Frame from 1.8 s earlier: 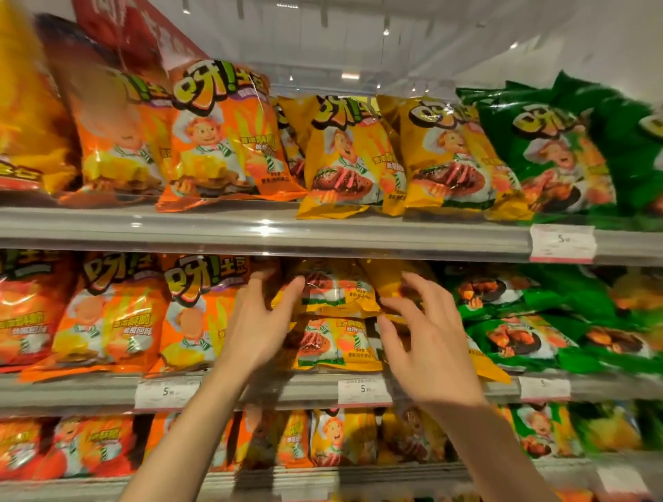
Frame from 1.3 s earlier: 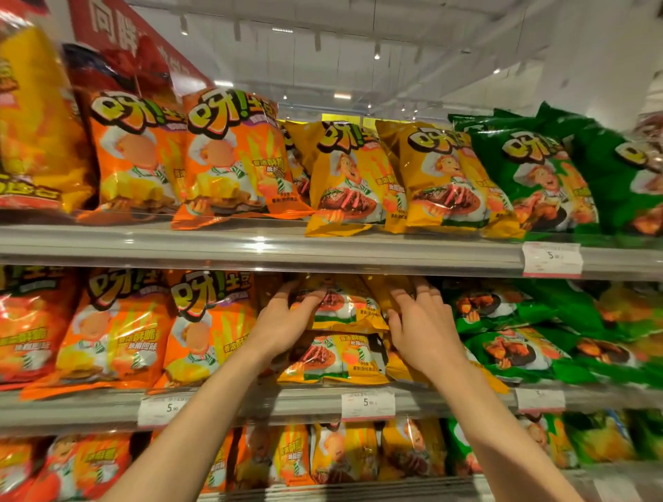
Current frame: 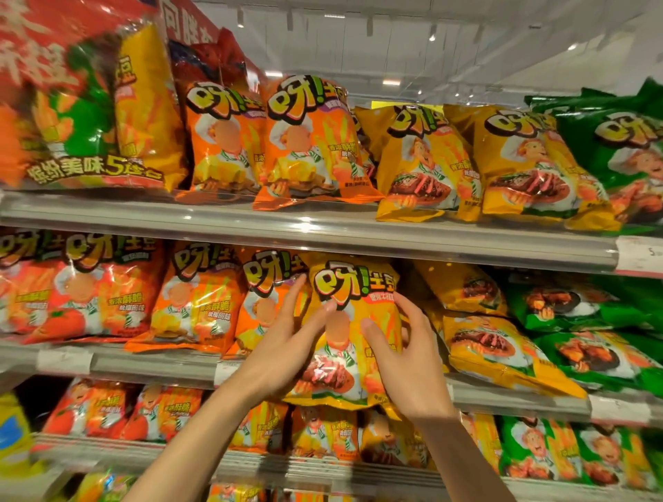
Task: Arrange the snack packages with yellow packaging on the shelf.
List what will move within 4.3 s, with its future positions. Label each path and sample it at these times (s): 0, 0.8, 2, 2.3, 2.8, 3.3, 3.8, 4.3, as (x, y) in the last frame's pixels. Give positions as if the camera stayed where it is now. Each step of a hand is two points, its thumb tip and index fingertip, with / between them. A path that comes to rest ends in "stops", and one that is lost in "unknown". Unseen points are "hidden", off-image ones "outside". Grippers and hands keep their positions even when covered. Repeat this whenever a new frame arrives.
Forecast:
yellow snack bag: (344, 331) (290, 324) (293, 324) (324, 329) (377, 306) (381, 309) (382, 302) (382, 302)
yellow snack bag: hidden (372, 324) (371, 293) (390, 289) hidden hidden hidden hidden
left hand: (329, 300)/(305, 264) (279, 292)/(250, 251) (278, 293)/(251, 252) (311, 301)/(282, 260) (366, 307)/(341, 273) (365, 322)/(346, 282) (328, 367)/(326, 341) (434, 400)/(421, 381)
right hand: (365, 319)/(391, 288) (367, 311)/(407, 290) (360, 296)/(384, 278) (370, 310)/(376, 297) (393, 299)/(419, 283) (390, 315)/(424, 287) (391, 388)/(391, 361) (529, 431)/(513, 427)

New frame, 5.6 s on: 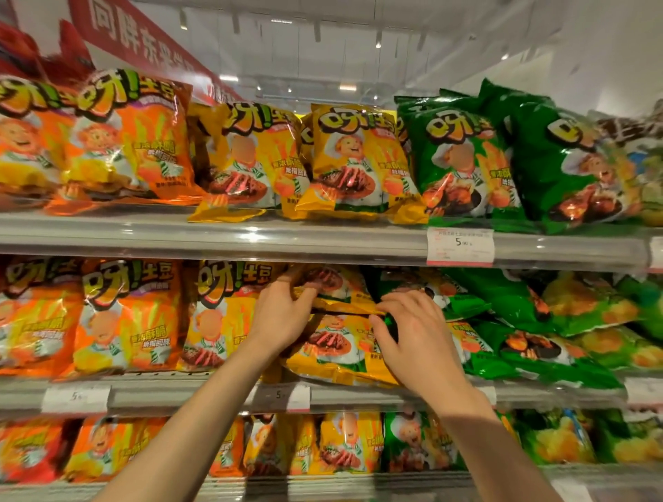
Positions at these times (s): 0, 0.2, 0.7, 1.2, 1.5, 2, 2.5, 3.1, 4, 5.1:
yellow snack bag: (334, 288) (330, 292) (332, 302) (333, 316) (335, 327) (273, 366) (215, 353) (205, 352) (206, 354) (215, 351)
yellow snack bag: (337, 350) (337, 350) (337, 350) (337, 350) (337, 350) (337, 350) (325, 342) (328, 321) (310, 313) (321, 299)
left hand: (316, 281)/(307, 274) (310, 284)/(305, 274) (271, 291)/(278, 282) (282, 278)/(285, 288) (319, 300)/(301, 280) (255, 333)/(239, 293) (191, 326)/(161, 285) (177, 328)/(150, 284) (179, 330)/(154, 286) (192, 330)/(165, 286)
right hand: (375, 317)/(378, 310) (374, 300)/(389, 279) (349, 313)/(367, 272) (349, 344)/(368, 296) (360, 354)/(378, 311) (287, 366)/(321, 324) (303, 311)/(348, 296) (329, 297)/(352, 281) (302, 308)/(336, 284) (300, 315)/(344, 296)

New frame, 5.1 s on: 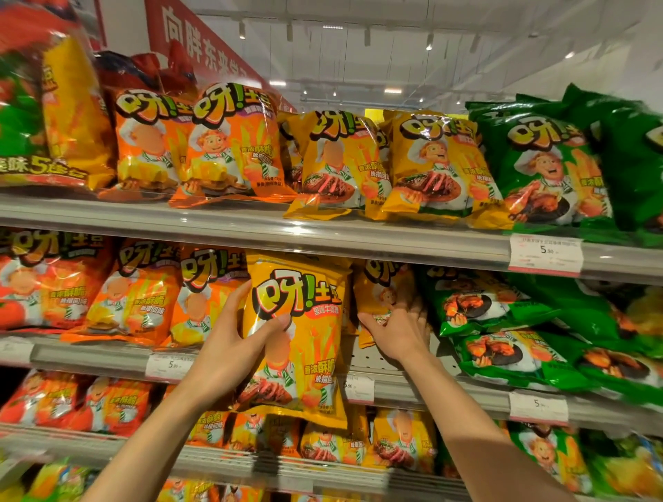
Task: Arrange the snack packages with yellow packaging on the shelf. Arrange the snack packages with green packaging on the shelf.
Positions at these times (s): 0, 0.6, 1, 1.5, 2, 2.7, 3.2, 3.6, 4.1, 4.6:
yellow snack bag: (295, 336) (359, 321) (383, 312) stops
green snack bag: (482, 305) (482, 305) (482, 305) (482, 305) (482, 305) (482, 305) (496, 305) (489, 304) (511, 316) (504, 321)
left hand: (285, 315)/(259, 273) (361, 297)/(320, 261) (321, 335)/(305, 293) (312, 330)/(301, 297) (301, 392)/(301, 372) (470, 381)/(456, 359) (479, 306)/(441, 288) (475, 297)/(455, 283) (494, 311)/(473, 288) (500, 314)/(455, 297)
right hand: (364, 311)/(405, 297) (377, 302)/(399, 287) (364, 325)/(409, 288) (364, 329)/(403, 286) (409, 421)/(418, 397) (595, 435)/(586, 417) (600, 344)/(585, 332) (577, 320)/(552, 309) (584, 304)/(558, 300) (574, 313)/(541, 304)

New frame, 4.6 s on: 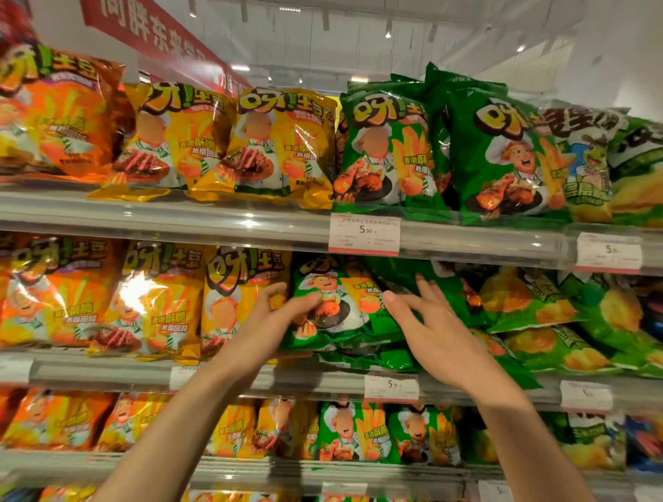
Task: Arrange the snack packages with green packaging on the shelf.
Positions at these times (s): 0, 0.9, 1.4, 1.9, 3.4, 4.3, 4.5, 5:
green snack bag: (340, 305) (327, 339) (281, 339) (242, 349) (228, 336) (286, 354) (316, 328) (340, 307)
green snack bag: (368, 358) (368, 358) (368, 358) (368, 358) (334, 300) (324, 265) hidden hidden
left hand: (318, 297)/(297, 283) (305, 325)/(296, 274) (256, 343)/(239, 281) (224, 318)/(204, 283) (214, 312)/(184, 264) (278, 335)/(242, 279) (313, 306)/(271, 264) (328, 288)/(302, 265)
right hand: (387, 294)/(380, 286) (403, 288)/(397, 280) (372, 307)/(376, 296) (267, 325)/(285, 296) (317, 309)/(347, 284) (345, 317)/(351, 300) (337, 316)/(356, 296) (358, 310)/(383, 291)

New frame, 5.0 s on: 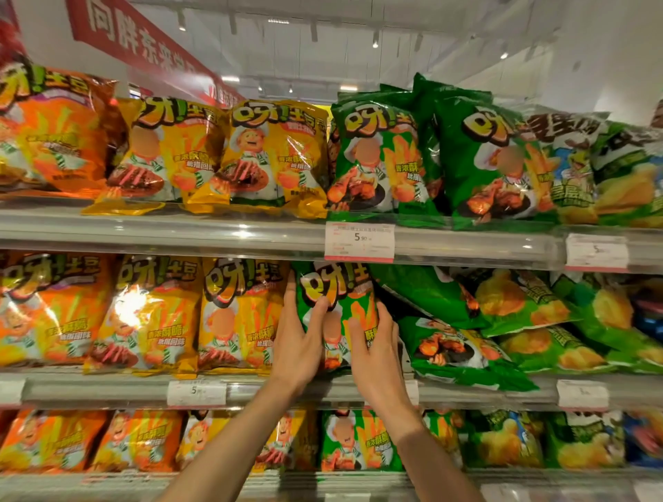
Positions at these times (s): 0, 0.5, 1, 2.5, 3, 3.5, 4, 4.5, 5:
green snack bag: (427, 293) (427, 293) (427, 293) (431, 285) (434, 287) (435, 310) (417, 336) (363, 360) (350, 356)
green snack bag: (458, 352) (458, 352) (458, 352) (458, 352) (458, 352) (458, 352) (458, 352) (458, 352) (426, 336)
left hand: (324, 295)/(298, 274) (326, 294)/(303, 275) (326, 316)/(298, 283) (398, 314)/(381, 294) (381, 302)/(358, 281) (407, 285)/(382, 285) (382, 300)/(351, 294) (354, 327)/(319, 306) (335, 317)/(309, 301)
right hand: (355, 316)/(379, 297) (357, 320)/(378, 301) (352, 330)/(378, 306) (426, 308)/(442, 267) (438, 300)/(454, 277) (418, 349)/(429, 300) (481, 315)/(464, 292) (420, 325)/(426, 292) (413, 334)/(435, 308)

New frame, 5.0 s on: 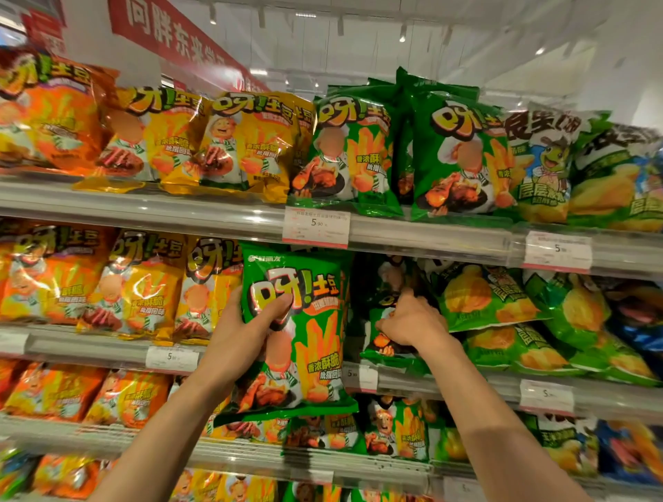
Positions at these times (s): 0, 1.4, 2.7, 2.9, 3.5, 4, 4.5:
green snack bag: (295, 331) (309, 344) (377, 300) (379, 301) (388, 304) (383, 305) (378, 304)
green snack bag: (394, 326) (388, 293) hidden hidden hidden hidden hidden
left hand: (287, 295)/(270, 280) (306, 312)/(288, 291) (320, 315)/(296, 270) (320, 314)/(296, 271) (319, 316)/(295, 271) (315, 318)/(299, 277) (303, 345)/(299, 326)
right hand: (378, 322)/(406, 299) (382, 299)/(387, 286) (362, 292)/(408, 255) (367, 299)/(412, 262) (377, 304)/(415, 268) (378, 306)/(409, 274) (422, 378)/(414, 386)

